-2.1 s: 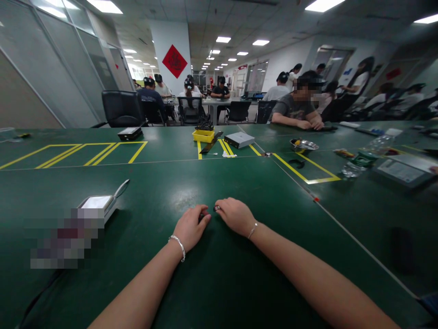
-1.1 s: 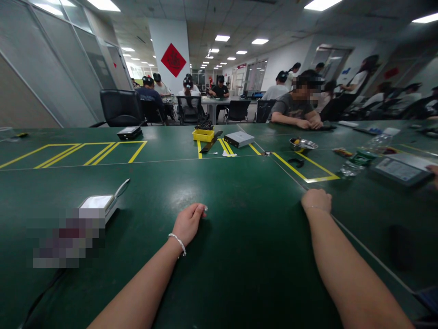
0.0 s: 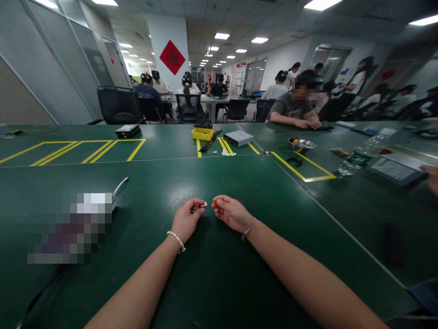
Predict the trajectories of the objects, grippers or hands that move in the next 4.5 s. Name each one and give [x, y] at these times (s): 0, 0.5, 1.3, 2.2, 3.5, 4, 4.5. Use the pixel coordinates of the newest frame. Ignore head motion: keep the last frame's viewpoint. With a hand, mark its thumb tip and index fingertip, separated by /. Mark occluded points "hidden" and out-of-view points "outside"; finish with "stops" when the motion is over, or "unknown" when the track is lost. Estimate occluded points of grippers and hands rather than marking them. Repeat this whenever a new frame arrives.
small black and silver component: [203, 205] [207, 207] [206, 207] [205, 208] hidden [321, 199] [321, 199]
small orange plastic cap: [215, 204] [215, 204] [213, 205] [211, 206] hidden [321, 197] [321, 197]
right hand: [218, 201]/[216, 200] [216, 203]/[216, 200] [213, 202]/[210, 203] [212, 205]/[208, 204] [323, 194]/[319, 193] [236, 203]/[229, 195] [275, 189]/[268, 183]

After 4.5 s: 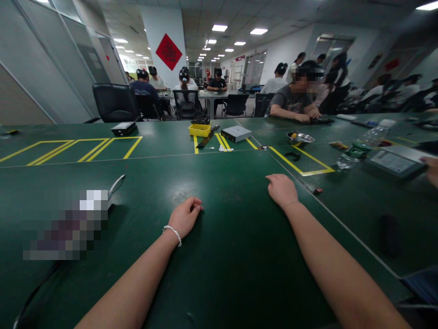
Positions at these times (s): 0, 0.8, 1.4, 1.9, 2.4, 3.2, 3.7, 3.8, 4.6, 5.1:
small black and silver component: [317, 192] [307, 186] [249, 187] [208, 213] [199, 206] [198, 207] [198, 208] [201, 209] stops
small orange plastic cap: [320, 190] [320, 190] [320, 190] [320, 190] [307, 185] [296, 181] [214, 203] [213, 204] [208, 207] [206, 207]
left hand: [198, 206]/[201, 205] [198, 207]/[202, 205] [200, 208]/[201, 202] [206, 210]/[207, 212] [200, 206]/[199, 205] [200, 211]/[201, 206] [201, 210]/[200, 206] [203, 211]/[202, 207] stops
right hand: [272, 183]/[265, 178] [310, 189]/[307, 184] [252, 189]/[250, 186] [208, 215]/[207, 211] [293, 181]/[296, 175] [292, 184]/[290, 181] [217, 203]/[214, 199] [216, 205]/[212, 202] [213, 209]/[210, 206] [211, 210]/[208, 206]

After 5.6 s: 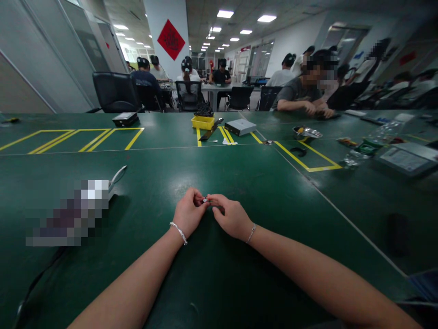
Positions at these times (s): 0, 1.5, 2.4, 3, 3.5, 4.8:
small black and silver component: [205, 200] [318, 183] [316, 182] [315, 182] [263, 174] [207, 197]
small orange plastic cap: [208, 199] hidden hidden hidden [324, 188] hidden
left hand: [207, 203]/[202, 200] [208, 208]/[209, 199] [212, 213]/[213, 198] [211, 213]/[212, 199] [209, 210]/[211, 200] [207, 200]/[207, 198]
right hand: [216, 209]/[207, 195] [313, 182]/[322, 179] [295, 177]/[302, 169] [315, 182]/[314, 180] [265, 177]/[261, 174] [312, 185]/[312, 186]

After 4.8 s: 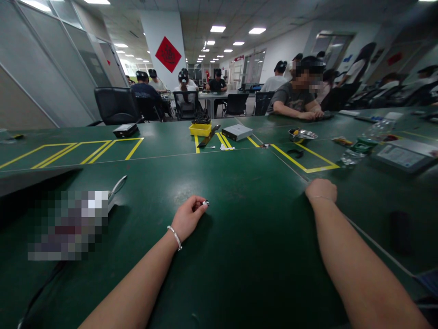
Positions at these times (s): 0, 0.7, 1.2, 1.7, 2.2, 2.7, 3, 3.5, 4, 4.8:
small black and silver component: [205, 203] [205, 204] [205, 207] [207, 206] [208, 206] [206, 206] [220, 201] [312, 185] [320, 187] hidden
small orange plastic cap: hidden [226, 198] [221, 203] [219, 203] [212, 202] [208, 201] [220, 198] [271, 193] [317, 187] [317, 187]
left hand: [206, 206]/[206, 204] [206, 207]/[207, 205] [207, 210]/[208, 205] [209, 209]/[209, 206] [210, 209]/[208, 207] [208, 208]/[206, 206] [212, 214]/[210, 207] [205, 212]/[204, 205] [202, 210]/[203, 205] [206, 213]/[207, 203]
right hand: [310, 186]/[310, 187] [226, 194]/[224, 197] [223, 204]/[219, 200] [220, 203]/[220, 200] [216, 199]/[211, 201] [215, 201]/[210, 200] [223, 196]/[221, 193] [316, 182]/[313, 182] [287, 172]/[284, 168] [304, 179]/[304, 173]

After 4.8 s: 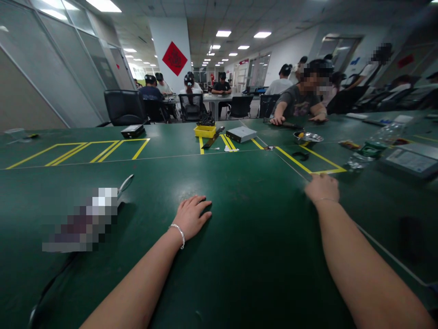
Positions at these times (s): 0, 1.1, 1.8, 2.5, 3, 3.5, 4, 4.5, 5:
small black and silver component: hidden [311, 184] [214, 210] [209, 208] [208, 206] [211, 207] [211, 206] [217, 210] [216, 209]
small orange plastic cap: [323, 189] [323, 189] [323, 189] [282, 186] [259, 184] [219, 203] stops
right hand: [309, 182]/[309, 175] [310, 183]/[312, 185] [217, 211]/[216, 200] [311, 189]/[312, 189] [258, 182]/[257, 181] [221, 204]/[222, 202] [223, 205]/[222, 201] [222, 205]/[223, 202] [220, 201]/[221, 208]

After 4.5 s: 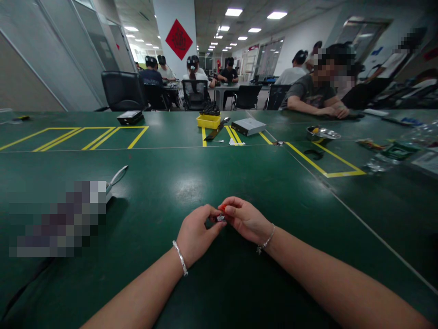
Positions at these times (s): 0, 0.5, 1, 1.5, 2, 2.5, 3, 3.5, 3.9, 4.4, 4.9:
small black and silver component: [220, 218] [218, 216] [217, 215] [211, 213] [213, 215] [311, 185] [327, 191] [324, 191] [323, 186] [322, 183] [245, 193]
small orange plastic cap: [224, 208] [224, 213] [222, 212] [215, 210] [215, 212] [256, 203] [293, 196] [327, 189] [304, 192] [275, 195] [248, 198]
left hand: [221, 223]/[219, 218] [219, 221]/[218, 216] [218, 220]/[217, 217] [214, 216]/[211, 216] [216, 218]/[213, 216] [211, 218]/[211, 210] [207, 216]/[212, 210] [216, 221]/[217, 203] [217, 222]/[216, 204] stops
right hand: [225, 210]/[226, 206] [223, 205]/[224, 211] [221, 206]/[223, 215] [224, 206]/[211, 208] [219, 213]/[213, 209] [312, 180]/[307, 178] [332, 182]/[326, 185] [219, 233]/[210, 210] [319, 184]/[315, 177] [322, 186]/[320, 183] [250, 192]/[245, 190]

